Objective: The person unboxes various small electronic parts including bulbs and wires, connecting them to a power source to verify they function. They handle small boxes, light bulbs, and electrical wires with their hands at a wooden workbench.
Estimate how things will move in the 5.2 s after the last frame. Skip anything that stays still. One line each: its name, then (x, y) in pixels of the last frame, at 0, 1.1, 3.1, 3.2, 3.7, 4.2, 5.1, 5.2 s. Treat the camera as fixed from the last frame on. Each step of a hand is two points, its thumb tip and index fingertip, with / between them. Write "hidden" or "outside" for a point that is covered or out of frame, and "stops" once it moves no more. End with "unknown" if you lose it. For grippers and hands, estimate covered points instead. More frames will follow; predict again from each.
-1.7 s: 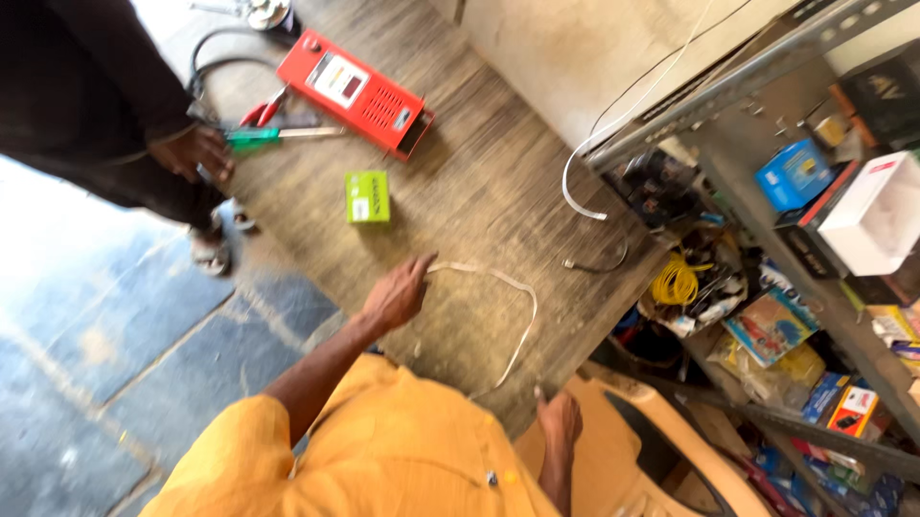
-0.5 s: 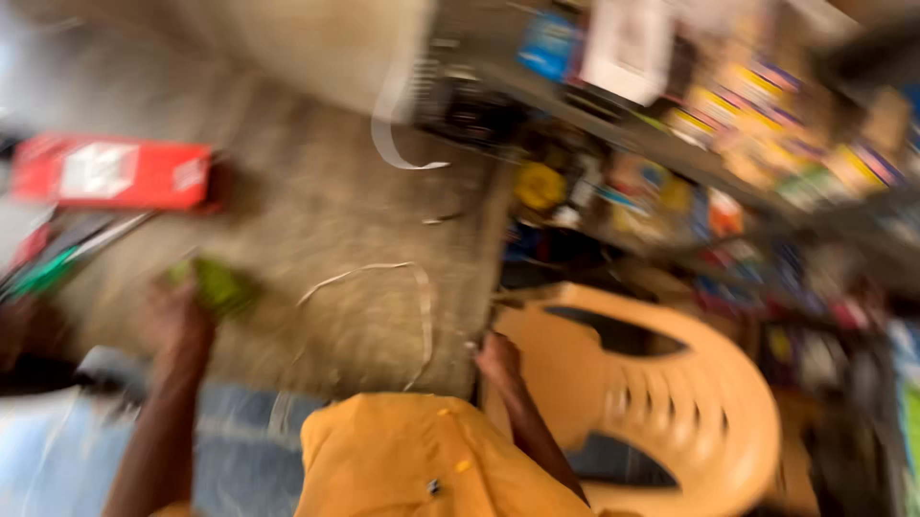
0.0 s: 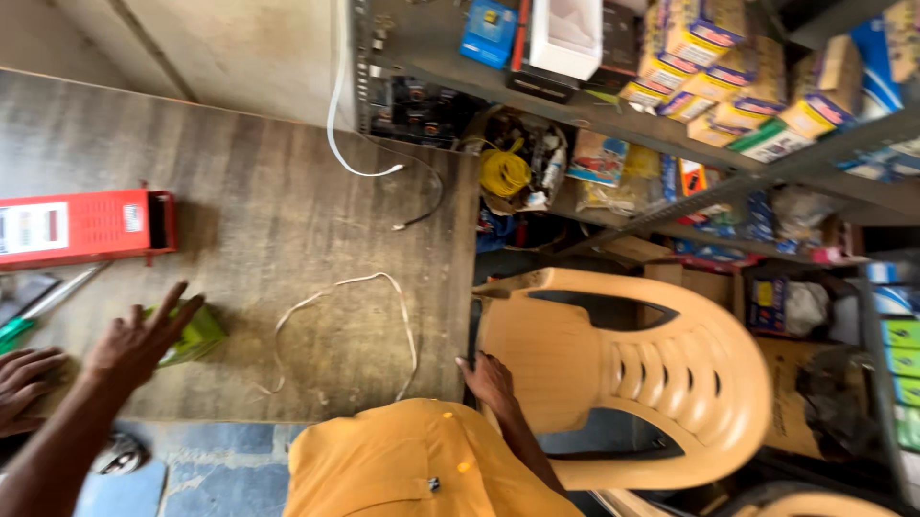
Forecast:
lime green cardboard box: (191, 333) hidden (445, 49) (445, 49) (445, 49) hidden hidden hidden
right hand: (458, 361)/(477, 363) (472, 388)/(488, 389) unknown

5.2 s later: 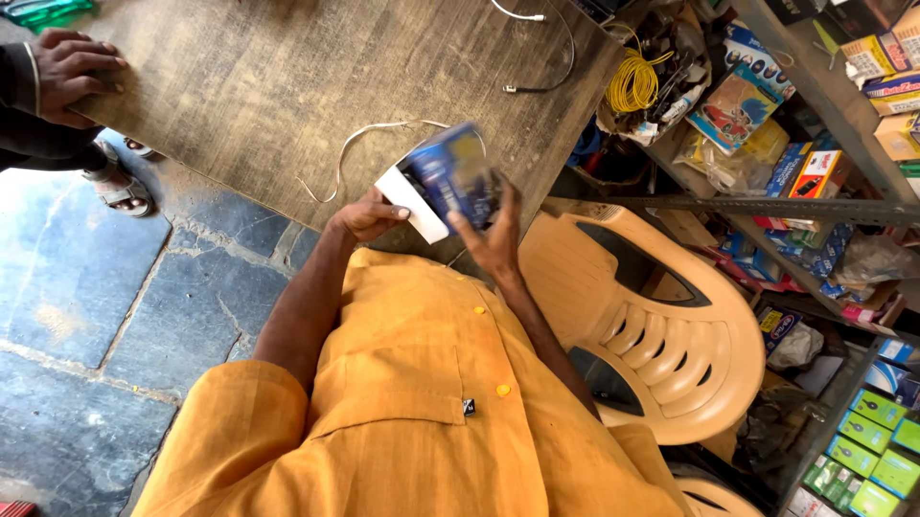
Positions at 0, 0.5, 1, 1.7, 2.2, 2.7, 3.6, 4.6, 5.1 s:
thin white wire: (414, 122) (414, 122) (414, 122) (487, 121) (529, 113) (471, 135) (440, 135) (479, 93) (479, 93)
blue printed box lid: (453, 175) (516, 113) (506, 106) stops
white box tray: (411, 204) (432, 159) (432, 159) (432, 159) (432, 159) (434, 158) (393, 116) stops
orange LED bulb with black cable: hidden (434, 155) (434, 155) (434, 155) (434, 155) (436, 149) (353, 107) (323, 56) (323, 56)
left hand: (406, 214)/(416, 185) (364, 195)/(362, 174) (319, 164)/(308, 175) (455, 127)/(448, 103) (398, 141)/(398, 106) (426, 131)/(423, 106) (308, 46)/(318, 54) (317, 77)/(301, 60) (341, 72)/(321, 74)
right hand: (455, 215)/(504, 169) (495, 142)/(553, 113) (477, 180)/(495, 161) (534, 112)/(525, 90) (650, 172)/(654, 130) (511, 159)/(500, 151) (431, 233)/(472, 192) (557, 55)/outside unknown

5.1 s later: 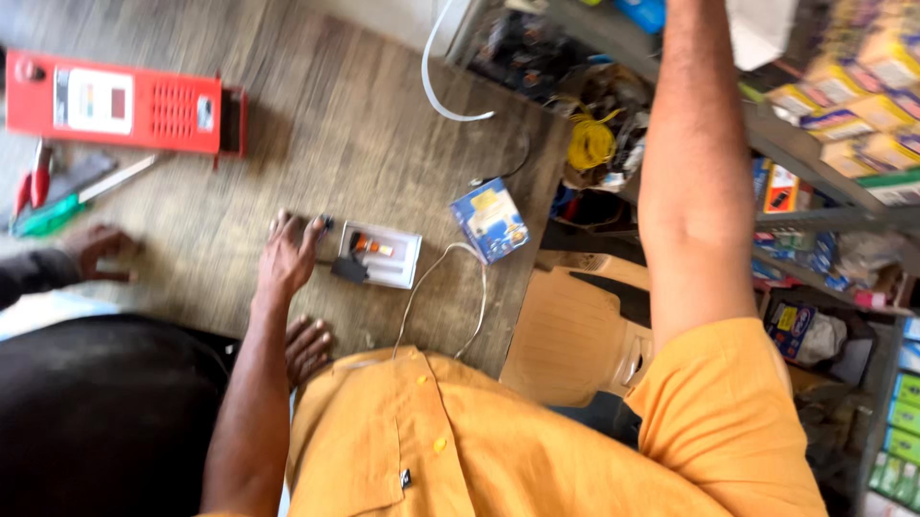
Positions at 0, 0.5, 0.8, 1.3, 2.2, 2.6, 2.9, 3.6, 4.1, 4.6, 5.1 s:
lime green cardboard box: hidden (660, 75) (476, 193) (385, 213) (359, 208) (380, 218) (389, 230) (407, 232) (407, 232) (398, 231) (390, 222)
green battery: hidden hidden hidden hidden hidden hidden hidden (414, 248) (406, 240) (398, 240) (392, 226)
left hand: (318, 220)/(301, 215) (352, 267)/(302, 175) (386, 297)/(389, 208) (373, 259)/(357, 200) (390, 240)/(333, 183) (393, 261)/(334, 183) (379, 247)/(354, 185) (400, 246)/(373, 180) (361, 208)/(351, 179) (366, 233)/(366, 218) (381, 259)/(350, 206)

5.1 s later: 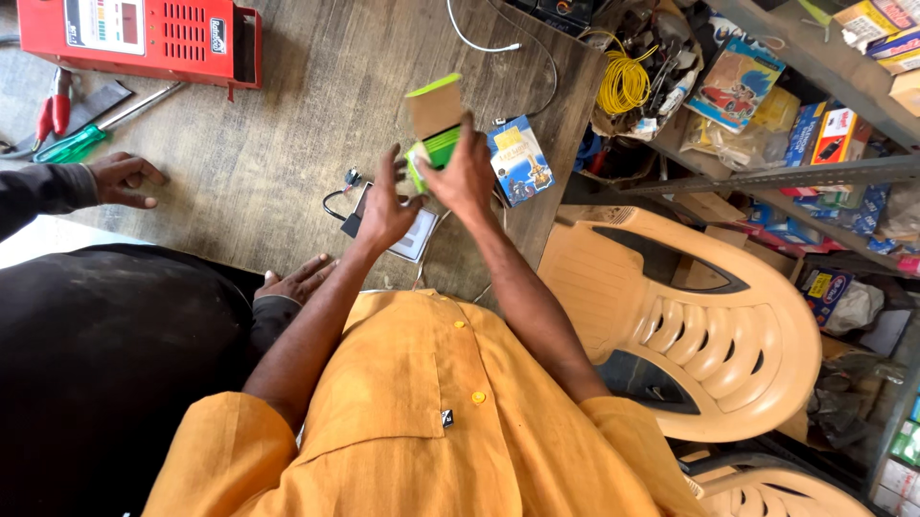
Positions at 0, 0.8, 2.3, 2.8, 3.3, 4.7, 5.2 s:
lime green cardboard box: (437, 146) (462, 181) (290, 107) (275, 182) stops
thin white wire: (443, 217) (443, 217) (443, 217) (443, 217) (386, 184) (352, 277) (351, 232)
orange LED bulb with black cable: (351, 217) (351, 217) (351, 217) (351, 217) (351, 217) (318, 215) (298, 222)
green battery: (440, 148) hidden (398, 162) (375, 180) stops
left hand: (423, 199)/(392, 141) (425, 204)/(446, 156) (346, 151)/(329, 109) (341, 159)/(316, 108) (320, 169)/(289, 149) (265, 212)/(272, 196) (266, 261)/(272, 242)
right hand: (420, 161)/(476, 111) (494, 162)/(447, 152) (400, 181)/(448, 126) (445, 185)/(468, 158) (478, 231)/(486, 213) (436, 224)/(439, 206) (436, 200)/(427, 179)

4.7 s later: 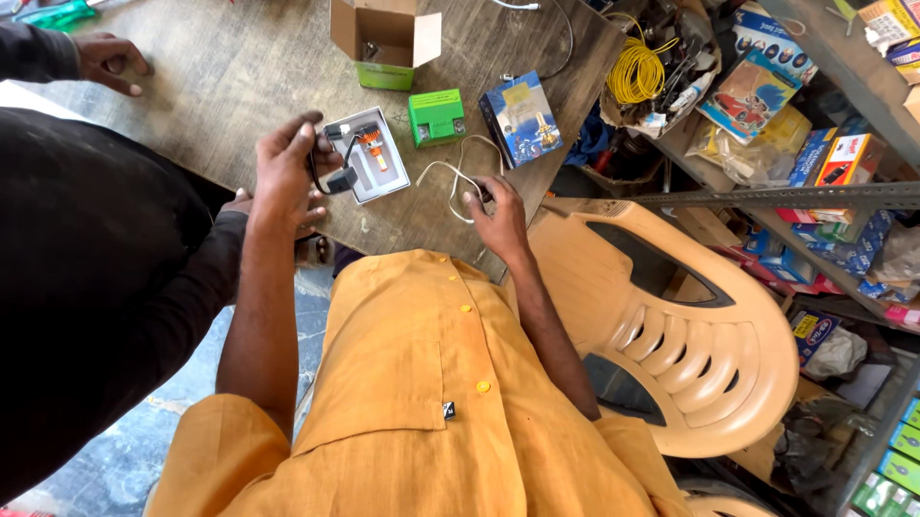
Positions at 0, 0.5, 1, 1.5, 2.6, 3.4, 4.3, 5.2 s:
thin white wire: (463, 144) (459, 130) (475, 137) (482, 145) (480, 137) (484, 140) (485, 140) (490, 132)
orange LED bulb with black cable: (365, 141) (343, 142) (369, 152) (368, 159) stops
left hand: (307, 126)/(318, 114) (290, 176)/(302, 159) (386, 163)/(397, 166) (424, 173)/(423, 157) (449, 185)/(450, 164) (458, 179)/(450, 145) (454, 181)/(452, 159) (441, 180)/(430, 169)
right hand: (466, 196)/(473, 180) (468, 176)/(468, 153) (471, 169)/(476, 161) (478, 180)/(478, 173) (460, 185)/(453, 185) (468, 184)/(461, 184) (476, 183)/(478, 169) (498, 232)/(499, 223)

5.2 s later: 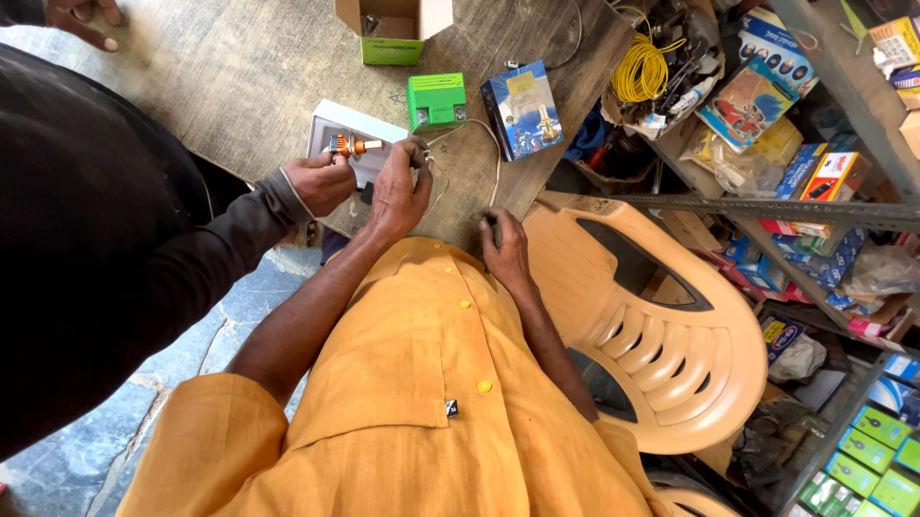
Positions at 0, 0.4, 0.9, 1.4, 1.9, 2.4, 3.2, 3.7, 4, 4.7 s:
thin white wire: (477, 121) (472, 124) (467, 118) (465, 121) (445, 130) (448, 136) (442, 130) stops
orange LED bulb with black cable: (351, 145) (335, 139) (333, 131) (334, 129) (336, 127) (340, 132) (332, 125) stops
left hand: (428, 168)/(417, 157) (428, 171)/(420, 156) (406, 144)/(397, 130) (415, 143)/(404, 115) (415, 148)/(416, 134) (324, 146)/(323, 149) (411, 142)/(407, 129) (415, 140)/(408, 131) (412, 139)/(406, 132) (411, 134)/(401, 126)
right hand: (484, 223)/(485, 213) (486, 184)/(485, 166) (491, 183)/(488, 170) (491, 142)/(490, 126) (466, 119)/(470, 114) (467, 123)/(468, 115) (466, 120)/(467, 115) (468, 118)/(470, 111) stops

